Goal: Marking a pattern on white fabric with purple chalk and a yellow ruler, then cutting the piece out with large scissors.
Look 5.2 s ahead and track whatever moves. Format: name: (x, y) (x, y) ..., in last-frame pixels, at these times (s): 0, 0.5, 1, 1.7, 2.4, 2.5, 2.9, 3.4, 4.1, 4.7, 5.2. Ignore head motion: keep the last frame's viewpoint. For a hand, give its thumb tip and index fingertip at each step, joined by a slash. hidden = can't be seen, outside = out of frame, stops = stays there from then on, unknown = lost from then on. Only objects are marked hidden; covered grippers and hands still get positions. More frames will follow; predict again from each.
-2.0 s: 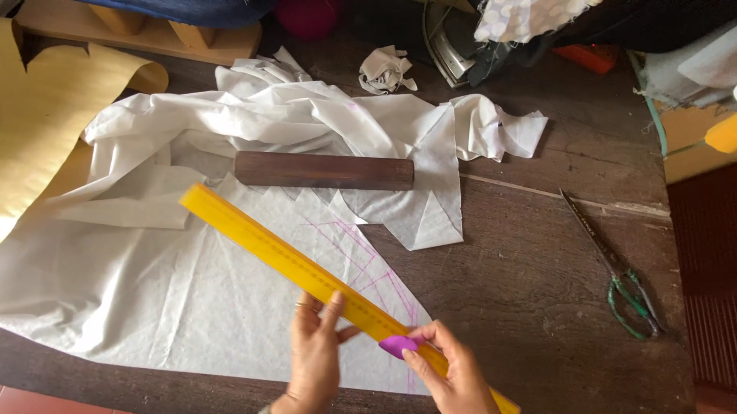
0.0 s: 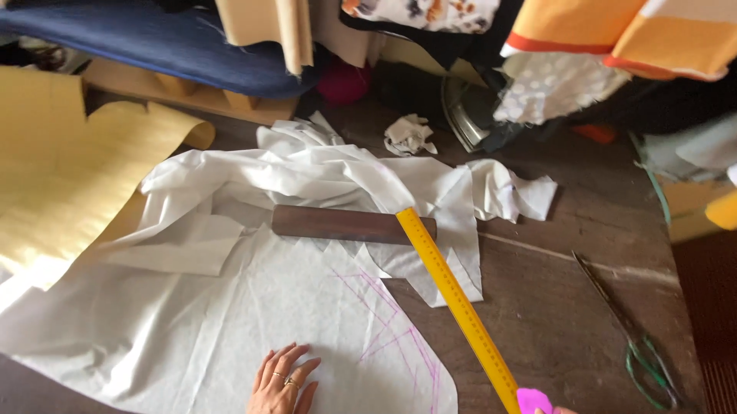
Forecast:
yellow ruler: hidden hidden hidden (345, 354) (294, 396) (318, 394) (340, 367) (347, 372) stops
purple tailor's chalk: hidden hidden hidden (438, 380) (463, 257) (430, 234) (354, 241) (343, 252) (340, 261) (340, 263) (337, 268)
left hand: (314, 378)/(317, 360) (325, 398)/(328, 380) (324, 400)/(328, 385) (318, 365)/(314, 343) (285, 387)/(291, 395) (313, 389)/(307, 376) (339, 377)/(322, 354) (342, 386)/(328, 363) (344, 387)/(329, 363) stops

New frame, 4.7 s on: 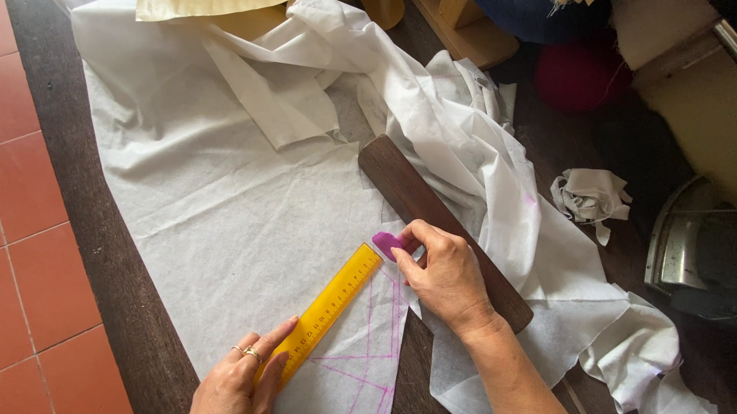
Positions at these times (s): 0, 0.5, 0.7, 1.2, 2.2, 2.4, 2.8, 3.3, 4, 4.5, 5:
yellow ruler: (295, 347) (296, 349) (294, 348) (310, 361) (311, 363) (319, 367) (319, 368) (319, 369) outside (370, 356) outside
purple tailor's chalk: (388, 245) (381, 246) (407, 264) (403, 256) (417, 275) (419, 270) (413, 269) (408, 270) outside outside outside
left hand: (279, 356)/(290, 318) (284, 355)/(294, 317) (282, 358)/(292, 318) (295, 371)/(304, 335) (296, 373)/(306, 334) (301, 377)/(309, 340) (300, 379)/(311, 342) (300, 379)/(309, 341) outside/(312, 400) outside outside
right hand: (392, 250)/(402, 252) (384, 251)/(397, 254) (406, 270)/(418, 273) (407, 262)/(418, 268) (421, 282)/(429, 284) (426, 277)/(435, 282) (422, 277)/(431, 277) (417, 278)/(428, 276) outside outside outside

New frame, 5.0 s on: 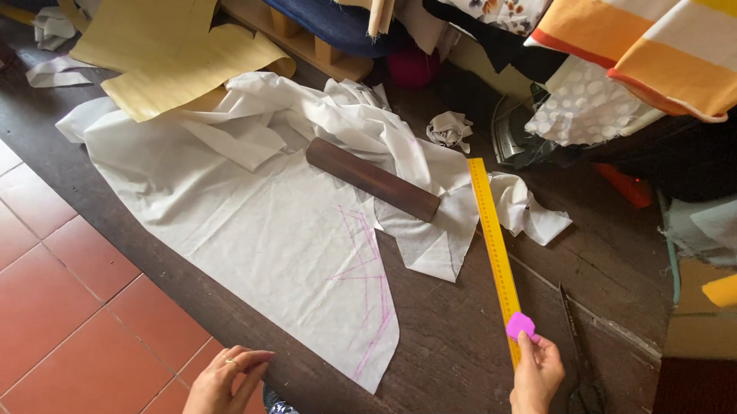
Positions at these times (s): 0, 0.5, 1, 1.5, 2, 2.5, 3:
purple tailor's chalk: (521, 327) (460, 310) (457, 308) stops
large green-handled scissors: (579, 362) (579, 362) (579, 362) (579, 362) (579, 362) (587, 385) (585, 386)
left hand: (264, 365)/(274, 354) (259, 357)/(269, 347) (263, 367)/(274, 358) (265, 367)/(277, 359) (268, 362)/(280, 353) (281, 368)/(291, 363) (272, 371)/(283, 364)
right hand: (524, 333)/(528, 337) (463, 316)/(465, 316) (462, 312)/(463, 315) (464, 312)/(467, 312) (564, 357)/(573, 354) (582, 409)/(603, 390) (574, 404)/(603, 388)

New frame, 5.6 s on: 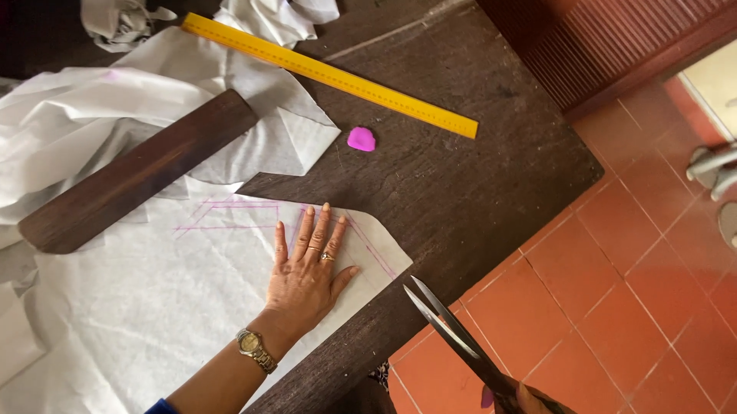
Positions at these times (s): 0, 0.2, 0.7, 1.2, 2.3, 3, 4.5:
large green-handled scissors: (484, 366) (476, 367) (447, 332) (446, 336) (443, 336) (443, 336) (426, 318)
left hand: (358, 270)/(345, 219) (361, 275)/(344, 221) (369, 292)/(341, 220) stops
right hand: (517, 379)/(483, 406) (498, 376)/(469, 397) (459, 356)/(446, 370) (457, 361)/(447, 368) (457, 364)/(442, 355) (453, 360)/(436, 360) (428, 342)/(444, 368)

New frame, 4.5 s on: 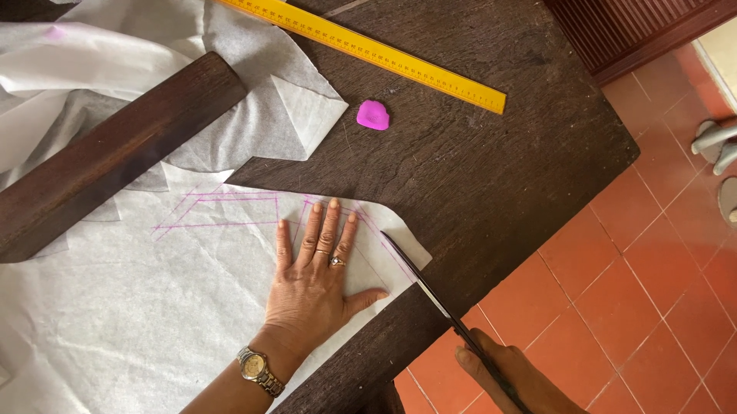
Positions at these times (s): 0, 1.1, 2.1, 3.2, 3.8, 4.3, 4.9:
large green-handled scissors: (458, 325) (440, 310) (430, 299) (511, 296) (505, 252) (496, 242) (480, 245)
small white fabric offcut: hidden hidden (396, 231) (453, 197) (472, 186) stops
left hand: (388, 295)/(354, 214) (388, 295)/(347, 212) (387, 295)/(343, 212) (390, 275)/(363, 214) (452, 278)/(413, 221) (395, 246)/(363, 199) (354, 268)/(299, 230)
right hand: (459, 351)/(477, 379) (461, 393)/(439, 320) (426, 309)/(407, 297) (523, 326)/(512, 343) (517, 262)/(488, 243) (523, 239)/(513, 268) (500, 254)/(503, 279)

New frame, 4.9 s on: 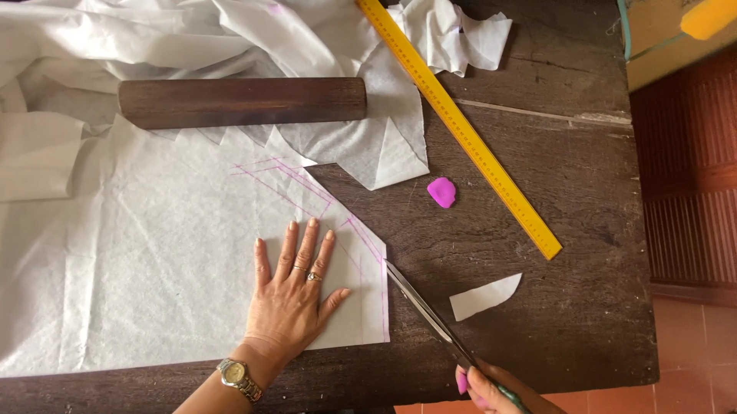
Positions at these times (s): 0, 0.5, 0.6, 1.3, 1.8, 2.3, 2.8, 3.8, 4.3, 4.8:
large green-handled scissors: (461, 350) (443, 333) (443, 335) (444, 335) (444, 335) (433, 326) (426, 317) (418, 304) (413, 298) (413, 293)
right hand: (473, 369)/(462, 393) (445, 357)/(438, 362) (446, 356)/(440, 355) (445, 357)/(434, 371) (444, 357)/(439, 375) (433, 342)/(423, 329) (426, 337)/(408, 329) (414, 325)/(421, 352) (411, 320)/(417, 340) (413, 314)/(422, 342)

